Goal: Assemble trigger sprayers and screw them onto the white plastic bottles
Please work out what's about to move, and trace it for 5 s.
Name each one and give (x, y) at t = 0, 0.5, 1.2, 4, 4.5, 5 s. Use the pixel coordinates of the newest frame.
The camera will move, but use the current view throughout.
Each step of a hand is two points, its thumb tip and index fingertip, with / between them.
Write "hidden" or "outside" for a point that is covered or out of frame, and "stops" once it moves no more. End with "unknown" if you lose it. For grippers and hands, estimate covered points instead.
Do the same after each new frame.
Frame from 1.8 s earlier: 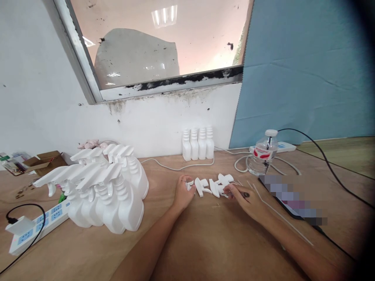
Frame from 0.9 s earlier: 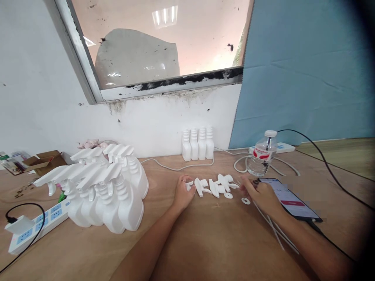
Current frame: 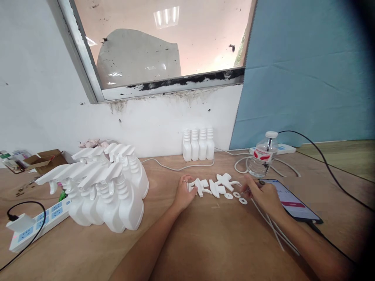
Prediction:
white plastic bottle: (131, 208) (131, 208) (134, 212) (169, 158) (177, 146) (179, 146)
white trigger sprayer head: (111, 174) (124, 175) (144, 176) (285, 153) (231, 196) (228, 198)
metal tweezers: (260, 183) (261, 184) (255, 182) hidden (246, 218) (244, 218)
thin white dip tube: hidden hidden hidden (278, 215) (253, 230) (249, 232)
left hand: (195, 189)/(194, 181) (153, 163)/(149, 151) (135, 178)/(140, 172) (170, 157)/(161, 155) (175, 154)/(170, 145) (184, 156)/(176, 146)
right hand: (244, 176)/(243, 191) (246, 176)/(247, 195) (239, 173)/(240, 193) (291, 161)/(279, 162) (237, 194)/(238, 204) (233, 196)/(233, 206)

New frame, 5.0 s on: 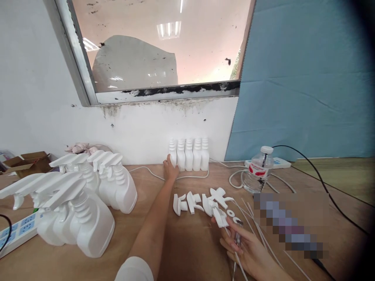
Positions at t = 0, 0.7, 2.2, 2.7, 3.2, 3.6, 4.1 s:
white trigger sprayer head: (220, 218) (187, 223) (183, 229) (169, 220) (167, 218) (170, 219) (172, 220)
metal tweezers: (237, 248) (202, 266) (217, 257) (255, 196) (229, 219) (200, 241) (200, 242)
thin white dip tube: (241, 267) (219, 279) outside (264, 240) hidden hidden hidden
left hand: (177, 166)/(169, 155) (183, 227)/(184, 208) (192, 238)/(186, 224) (172, 210)/(171, 209) (174, 208)/(169, 209) (175, 207)/(171, 208) (178, 211)/(172, 210)
right hand: (225, 219)/(224, 231) (193, 234)/(196, 243) (196, 225)/(209, 238) (243, 192)/(239, 197) (221, 205)/(217, 217) (192, 235)/(185, 236) (188, 236)/(186, 245)

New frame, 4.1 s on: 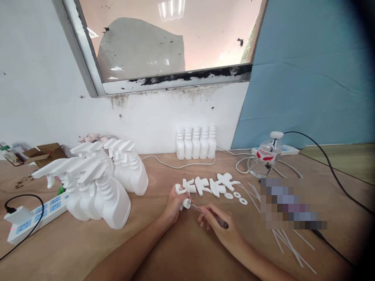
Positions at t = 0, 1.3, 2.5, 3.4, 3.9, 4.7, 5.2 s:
white trigger sprayer head: (185, 199) (185, 204) hidden (173, 186) (174, 186) (170, 179) (170, 179)
metal tweezers: (212, 215) (215, 218) (222, 242) (226, 212) (232, 208) (232, 212) (230, 220)
white ring gasket: hidden (187, 209) (194, 219) stops
left hand: (190, 191)/(183, 191) (192, 202)/(187, 196) unknown
right hand: (201, 210)/(199, 218) (203, 206)/(201, 218) (203, 230)/(194, 216) (211, 205)/(208, 217) (221, 200)/(227, 214) (220, 202)/(227, 216) (215, 207)/(223, 225)

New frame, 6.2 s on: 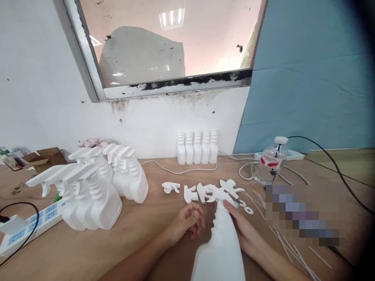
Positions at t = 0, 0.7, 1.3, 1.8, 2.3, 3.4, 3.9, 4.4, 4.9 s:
white plastic bottle: (220, 251) (218, 242) (207, 236) (205, 235) (203, 233) (189, 219) (172, 151) stops
white trigger sprayer head: (223, 196) (232, 187) (234, 186) (238, 190) (240, 192) (285, 180) (240, 188) (221, 201) (209, 207)
metal tweezers: hidden hidden hidden hidden hidden hidden (246, 226) (236, 233) (227, 235)
thin white dip tube: hidden hidden hidden hidden hidden (241, 171) (261, 243) (241, 247) (228, 250)
left hand: (199, 213)/(203, 215) (205, 241)/(208, 222) (191, 224)/(202, 215) (189, 222)/(200, 216) unknown
right hand: (219, 202)/(218, 209) (231, 194)/(227, 193) (234, 196)/(228, 191) (235, 198)/(229, 188) (240, 200)/(232, 189) (291, 180)/(272, 180) (248, 195)/(235, 199) (229, 205)/(221, 213) (218, 217)/(214, 222)

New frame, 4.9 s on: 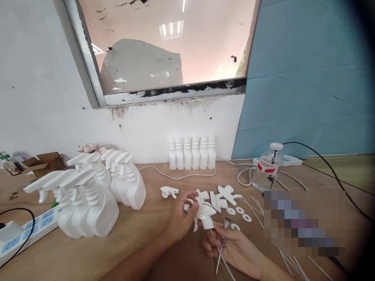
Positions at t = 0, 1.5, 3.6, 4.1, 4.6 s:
white trigger sprayer head: (205, 214) (197, 229) (179, 217) (182, 221) (181, 220)
metal tweezers: (223, 244) (226, 236) (208, 235) (214, 231) (211, 227)
thin white dip tube: (223, 260) (236, 271) hidden hidden hidden
left hand: (195, 201)/(196, 194) (209, 229)/(204, 228) (181, 200)/(182, 204) (187, 205)/(185, 210) (185, 203)/(181, 208)
right hand: (214, 224)/(209, 230) (205, 235)/(221, 246) (193, 226)/(193, 231) (197, 214)/(197, 227) (199, 214)/(196, 230)

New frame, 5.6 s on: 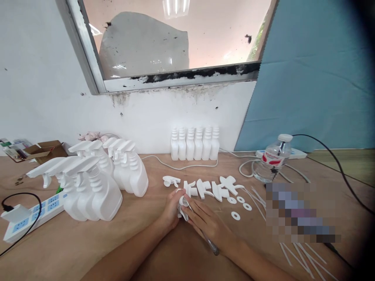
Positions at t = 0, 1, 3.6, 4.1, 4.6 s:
white plastic bottle: (138, 178) (138, 178) (196, 218) (173, 177) (162, 156)
white trigger sprayer head: (127, 148) (127, 148) (241, 186) (308, 199) (257, 183)
metal tweezers: (205, 235) (236, 225) (259, 203) (261, 199) (240, 202)
left hand: (185, 189)/(183, 196) (184, 189)/(183, 186) (194, 201)/(213, 227) unknown
right hand: (192, 217)/(181, 207) (222, 210)/(215, 202) (243, 194)/(228, 191) (305, 199)/(269, 198) (266, 192)/(253, 192)

